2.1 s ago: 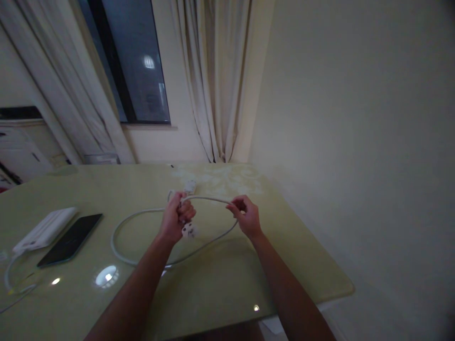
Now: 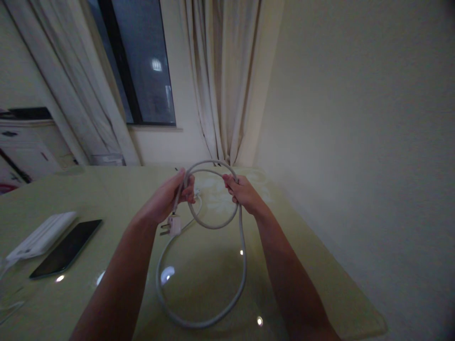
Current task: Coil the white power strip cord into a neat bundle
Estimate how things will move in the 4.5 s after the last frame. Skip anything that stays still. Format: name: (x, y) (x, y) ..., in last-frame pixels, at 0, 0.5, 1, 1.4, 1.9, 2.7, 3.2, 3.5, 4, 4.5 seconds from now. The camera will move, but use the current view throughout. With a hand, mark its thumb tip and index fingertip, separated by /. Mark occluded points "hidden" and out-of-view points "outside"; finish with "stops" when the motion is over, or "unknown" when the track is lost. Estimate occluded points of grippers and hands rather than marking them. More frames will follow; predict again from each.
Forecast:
white power strip with cord: (206, 227) (205, 234) (201, 206) (220, 204) (222, 206) (217, 224) (216, 223) (214, 229) (219, 244) (232, 206)
left hand: (188, 169)/(194, 185) (191, 167)/(193, 184) (159, 152)/(166, 167) (189, 168)/(198, 180) (190, 165)/(198, 175) (208, 180)/(201, 194) (199, 174)/(205, 189) (209, 177)/(213, 194) (203, 172)/(203, 190) (273, 340)/(265, 312)
right hand: (223, 173)/(227, 187) (217, 179)/(220, 186) (226, 165)/(221, 172) (251, 154)/(239, 159) (244, 155)/(243, 171) (220, 181)/(213, 178) (233, 175)/(222, 160) (219, 181)/(205, 170) (219, 185)/(216, 198) (269, 147)/(260, 160)

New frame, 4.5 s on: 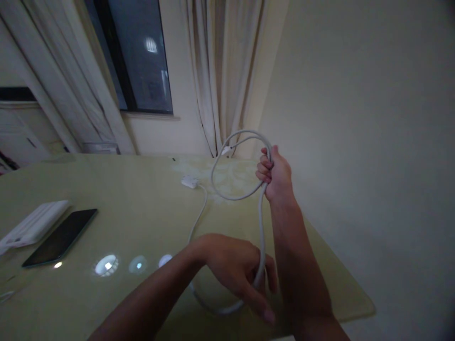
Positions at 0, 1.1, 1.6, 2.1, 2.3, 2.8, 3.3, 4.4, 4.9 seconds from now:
white power strip with cord: (235, 197) (226, 184) (215, 177) (211, 187) (206, 185) (187, 179) (220, 184) (247, 169) (223, 173)
left hand: (274, 325)/(266, 298) (196, 170)/(193, 158) (191, 159)/(195, 155) (192, 157)/(197, 154) (199, 160)/(203, 159) (146, 135)/(158, 145) (186, 154)/(185, 157) (214, 185)/(214, 184) (204, 171)/(201, 172)
right hand: (275, 137)/(264, 151) (254, 143)/(247, 157) (244, 145)/(238, 159) (233, 153)/(227, 167) (225, 159)/(226, 156) (210, 179)/(214, 185) (240, 141)/(237, 164) (288, 127)/(272, 153) (249, 137)/(246, 162)

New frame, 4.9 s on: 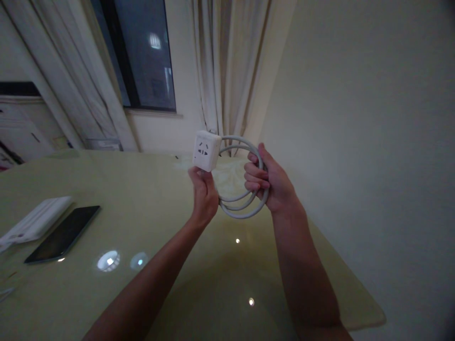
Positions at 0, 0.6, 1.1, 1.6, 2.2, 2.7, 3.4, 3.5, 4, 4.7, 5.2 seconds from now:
white power strip with cord: (231, 172) (219, 186) (219, 213) (245, 190) (256, 187) (256, 187) (256, 187) (256, 187) (256, 186) (213, 219) (214, 222)
left hand: (209, 170)/(207, 171) (207, 170)/(208, 164) (218, 187)/(219, 178) (200, 211)/(204, 208) (200, 208)/(203, 206) (206, 215)/(211, 215) (207, 216)/(211, 215) (205, 214)/(210, 212) (207, 213)/(212, 210) (193, 211)/(190, 200) (197, 208)/(193, 210)
right hand: (259, 135)/(255, 161) (237, 156)/(240, 148) (218, 197)/(220, 198) (256, 178)/(256, 184) (230, 201)/(230, 196) (218, 216)/(218, 216) (238, 207)/(236, 202) (246, 203)/(246, 196) (245, 197)/(245, 196) (223, 209)/(230, 200) (228, 213)/(233, 196)

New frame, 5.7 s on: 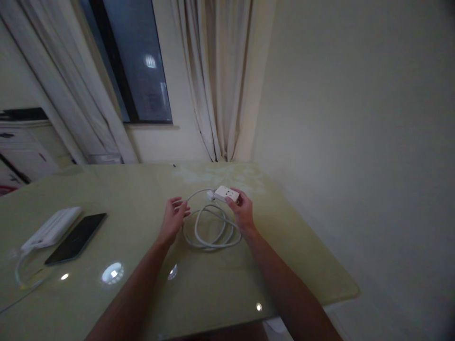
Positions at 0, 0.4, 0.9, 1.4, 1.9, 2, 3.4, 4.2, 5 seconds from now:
white power strip with cord: (212, 220) (221, 213) (216, 211) (216, 211) (213, 212) (213, 212) (213, 214) (207, 213) (207, 211)
left hand: (187, 201)/(184, 201) (201, 220)/(201, 213) (197, 205)/(190, 206) (198, 206)/(196, 206) (203, 211)/(205, 204) (203, 211)/(205, 204) (206, 218)/(217, 211) (188, 203)/(201, 204) (166, 201)/(166, 203)
right hand: (227, 197)/(230, 190) (248, 189)/(246, 191) (240, 190)/(239, 191) (240, 190)/(238, 192) (235, 192)/(234, 193) (235, 192)/(234, 194) (238, 191)/(236, 191) (238, 190)/(236, 189) (266, 192)/(257, 196)

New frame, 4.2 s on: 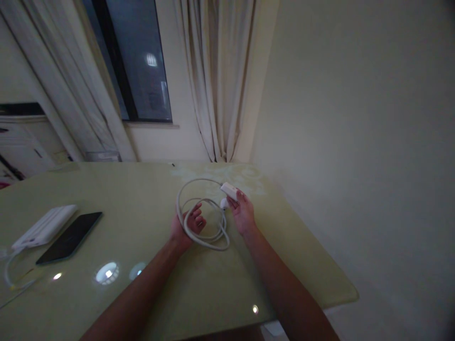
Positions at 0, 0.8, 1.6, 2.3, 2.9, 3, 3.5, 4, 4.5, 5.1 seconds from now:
left hand: (187, 203)/(200, 204) (165, 200)/(164, 203) (179, 205)/(176, 195) (171, 210)/(159, 203) (171, 205)/(166, 199) (172, 205)/(167, 201) (177, 203)/(169, 199) (177, 200)/(174, 202) (145, 203)/(149, 201) (171, 202)/(164, 198)
right hand: (237, 190)/(236, 190) (265, 193)/(256, 197) (259, 193)/(249, 198) (259, 192)/(249, 198) (257, 193)/(247, 197) (257, 193)/(247, 197) (256, 193)/(246, 196) (256, 194)/(247, 199) (258, 193)/(251, 195) (244, 190)/(245, 190)

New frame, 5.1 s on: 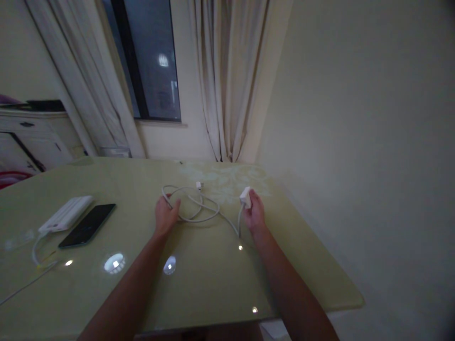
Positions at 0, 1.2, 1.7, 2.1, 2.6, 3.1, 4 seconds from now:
white power strip with cord: (210, 207) (209, 207) (219, 203) (219, 204) (239, 189) (221, 190) (237, 226)
left hand: (178, 198)/(172, 194) (199, 208)/(199, 202) (205, 208)/(210, 203) (190, 197)/(200, 198) (206, 209)/(209, 209) (176, 192)/(180, 194) (112, 178)/(117, 179)
right hand: (250, 190)/(251, 190) (202, 227)/(201, 219) (217, 217)/(216, 203) (220, 216)/(218, 210) (247, 193)/(244, 189) (231, 198)/(229, 194) (367, 144)/(381, 148)

